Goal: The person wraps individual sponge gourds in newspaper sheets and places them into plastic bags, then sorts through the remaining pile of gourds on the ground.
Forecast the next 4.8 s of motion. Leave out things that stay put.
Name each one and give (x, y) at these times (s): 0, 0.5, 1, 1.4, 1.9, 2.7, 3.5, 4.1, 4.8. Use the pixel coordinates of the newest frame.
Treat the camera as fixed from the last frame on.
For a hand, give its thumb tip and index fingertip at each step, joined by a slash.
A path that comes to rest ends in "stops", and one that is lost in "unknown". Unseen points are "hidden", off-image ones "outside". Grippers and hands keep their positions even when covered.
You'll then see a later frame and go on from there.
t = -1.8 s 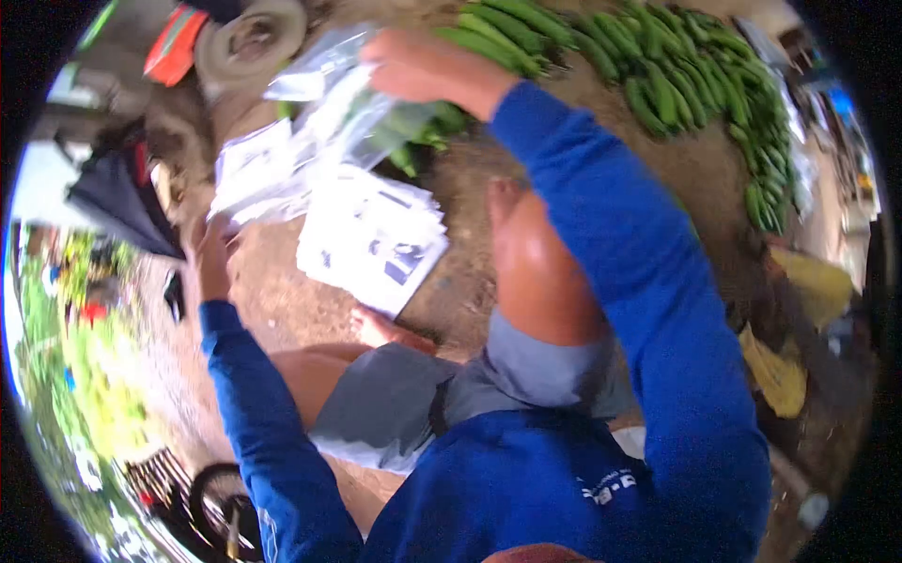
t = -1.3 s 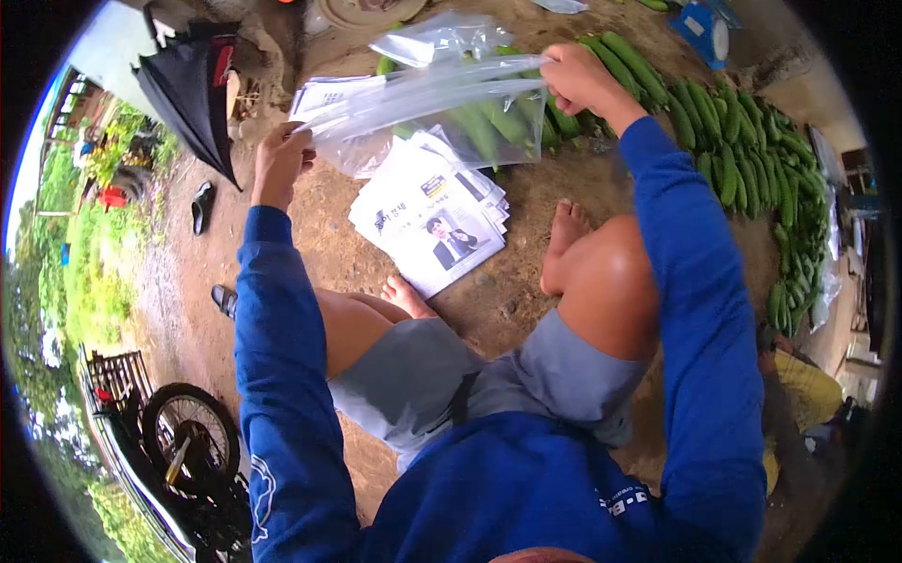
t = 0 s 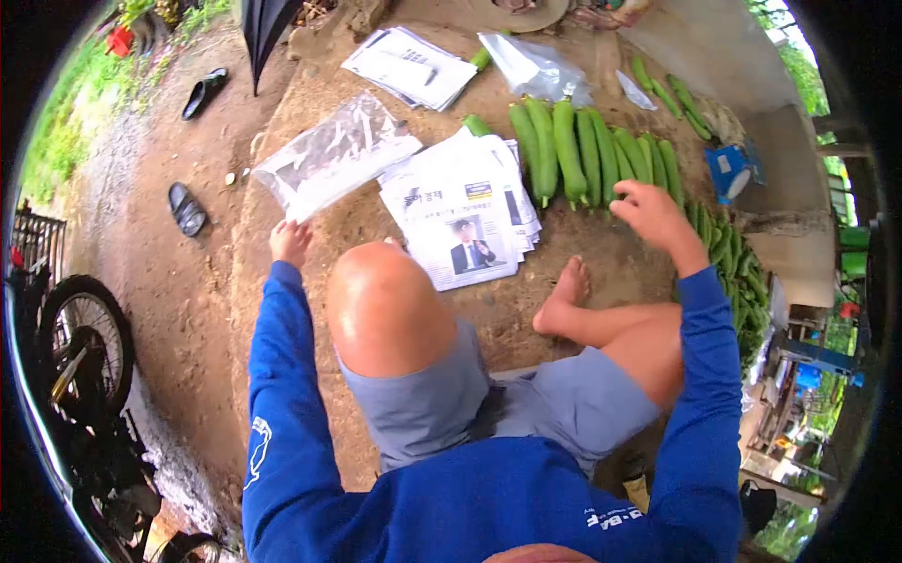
green sponge gourd: hidden hidden hidden hidden (616, 142) (455, 161) (469, 195) (466, 198) (403, 171)
left hand: (292, 220)/(289, 217) (334, 266)/(332, 260) (441, 240)/(437, 238) (440, 251)/(436, 244) (439, 243)/(434, 236) (463, 218)/(450, 200) (433, 244)/(440, 217) (429, 244)/(437, 217) (380, 224)/(374, 196)
right hand: (617, 207)/(620, 190) (607, 174)/(617, 174) (552, 142)/(578, 136) (603, 144)/(614, 149) (602, 175)/(621, 163) (469, 215)/(468, 203) (512, 253)/(511, 251) (513, 228)/(508, 223) (530, 215)/(509, 208)

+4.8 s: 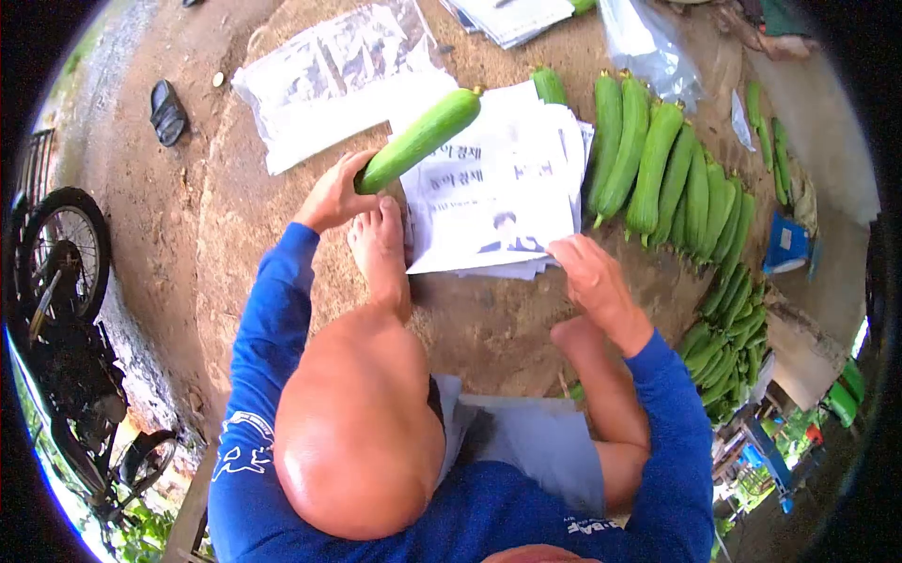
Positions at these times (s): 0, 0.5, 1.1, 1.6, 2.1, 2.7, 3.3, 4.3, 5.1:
green sponge gourd: (419, 138) (359, 93) (314, 111) stops
newspaper sheets: (486, 197) (495, 218) (594, 157) (559, 173) (460, 178) (457, 167) (492, 149) (537, 167) (491, 135)
left hand: (373, 194)/(375, 152) (364, 154)/(337, 122) (505, 165)/(497, 100) (464, 180)/(479, 175) (434, 184)/(436, 181) (437, 164)/(449, 177) (478, 213)/(470, 214) (394, 194)/(405, 158) (412, 150)/(417, 150)
right hand: (576, 266)/(553, 249) (600, 241)/(589, 230) (685, 187)/(676, 185) (696, 149)/(682, 138) (440, 289)/(451, 218) (432, 270)/(452, 196) (471, 221)/(498, 182) (651, 202)/(642, 176) (467, 209)/(477, 166)

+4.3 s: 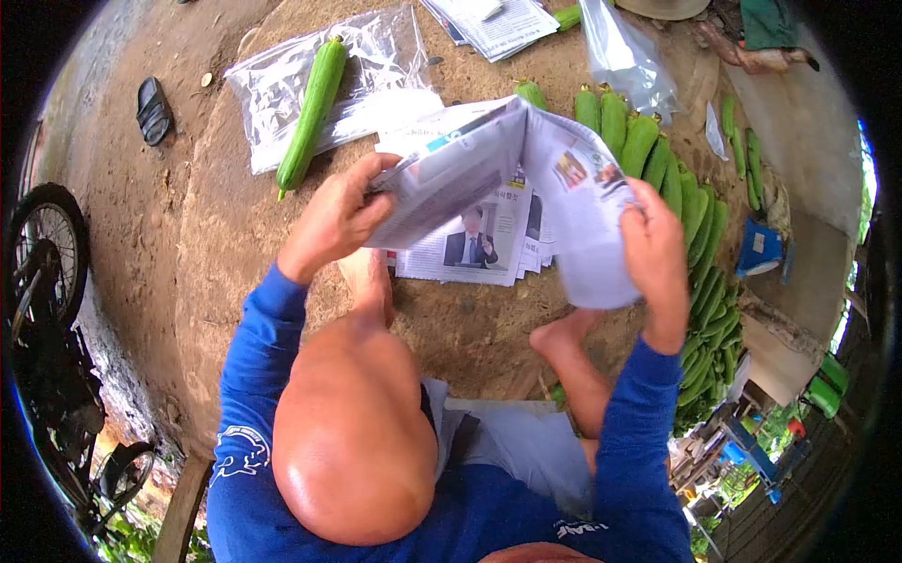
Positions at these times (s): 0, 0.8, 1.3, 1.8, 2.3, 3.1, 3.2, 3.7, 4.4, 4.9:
newspaper sheets: (521, 176) (474, 143) (473, 147) (470, 152) (455, 150) (447, 152) (447, 152) (443, 159) (465, 177) (480, 141)
left hand: (389, 198)/(400, 164) (403, 157)/(406, 157) (419, 156)/(425, 147) (433, 163)/(419, 137) (447, 189)/(437, 145) (440, 194)/(435, 147) (442, 195)/(437, 143) (409, 189)/(418, 157) (367, 178)/(374, 166) (350, 189)/(356, 186)
right hand: (631, 208)/(621, 184) (457, 215)/(467, 173) (487, 232)/(488, 203) (497, 210)/(501, 190) (441, 209)/(463, 169) (450, 199)/(457, 180) (457, 192)/(461, 182) (450, 176)/(439, 184) (579, 110)/(573, 104) (593, 23)/(591, 22)

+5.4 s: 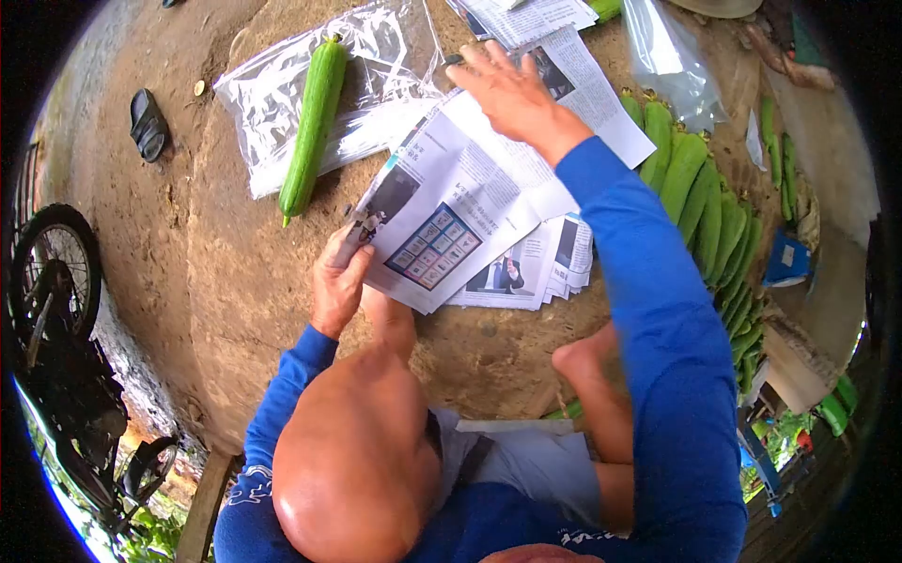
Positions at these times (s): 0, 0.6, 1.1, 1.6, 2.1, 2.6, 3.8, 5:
newspaper sheets: (486, 176) (476, 216) (614, 498) hidden hidden outside outside hidden
left hand: (370, 250)/(367, 225) (352, 259)/(329, 207) (630, 476)/(623, 425) unknown
right hand: (490, 94)/(457, 70) (518, 147)/(514, 139) (710, 461)/(742, 382) unknown

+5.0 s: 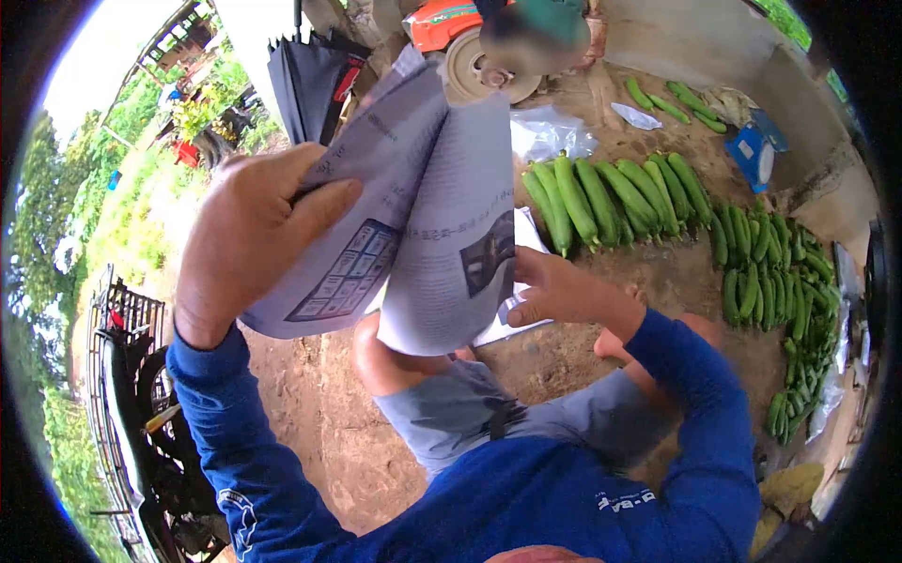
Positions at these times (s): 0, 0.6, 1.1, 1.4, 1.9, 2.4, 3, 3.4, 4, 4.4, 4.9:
newspaper sheets: (409, 218) (335, 229) (452, 351) (477, 337) (489, 318) (494, 321) (508, 325) (451, 347) (395, 272) (494, 264) (550, 227)
left hand: (346, 193)/(330, 186) (210, 328)/(205, 293) (370, 355)/(375, 352) (366, 362)/(390, 359) (361, 349)/(390, 340) (381, 350)/(395, 344) (378, 357)/(396, 349) (377, 360)/(392, 355) (316, 296)/(319, 283) (348, 286)/(348, 269) (462, 265)/(448, 244)
right hand: (510, 321)/(487, 259) (586, 276)/(579, 249) (569, 227)/(569, 214) (570, 212)/(567, 207) (598, 202)/(596, 203) (607, 212)/(602, 214) (645, 202)/(645, 202) (674, 196)/(673, 195) (692, 114)/(687, 106) (560, 122)/(555, 107) (616, 153)/(618, 147)

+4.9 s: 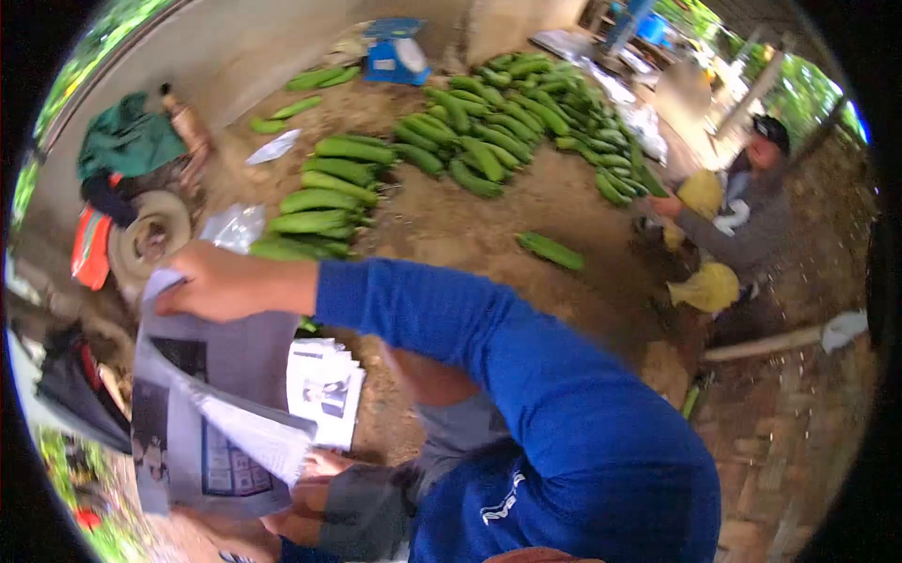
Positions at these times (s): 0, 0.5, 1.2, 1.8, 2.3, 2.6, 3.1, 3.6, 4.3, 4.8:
newspaper sheets: (218, 394) (221, 355) (209, 381) (183, 390) (211, 359) (200, 364) (185, 337) (298, 397) (290, 418) (291, 422)
left hand: (224, 473)/(210, 460) (218, 432)/(208, 424) (220, 466)/(174, 462) (196, 485)/(172, 498) (204, 428)/(196, 413) (174, 442)/(174, 426) (189, 415)/(179, 404) (260, 415)/(260, 410) (261, 421)/(256, 421) (257, 426)/(255, 424)
right hand: (165, 313)/(170, 297) (170, 274)/(180, 255) (170, 347)/(166, 317) (213, 346)/(214, 318) (216, 314)/(224, 292) (220, 283)/(218, 274) (239, 270)/(234, 264) (244, 290)/(239, 289) (242, 308)/(236, 304) (227, 310)/(220, 305)

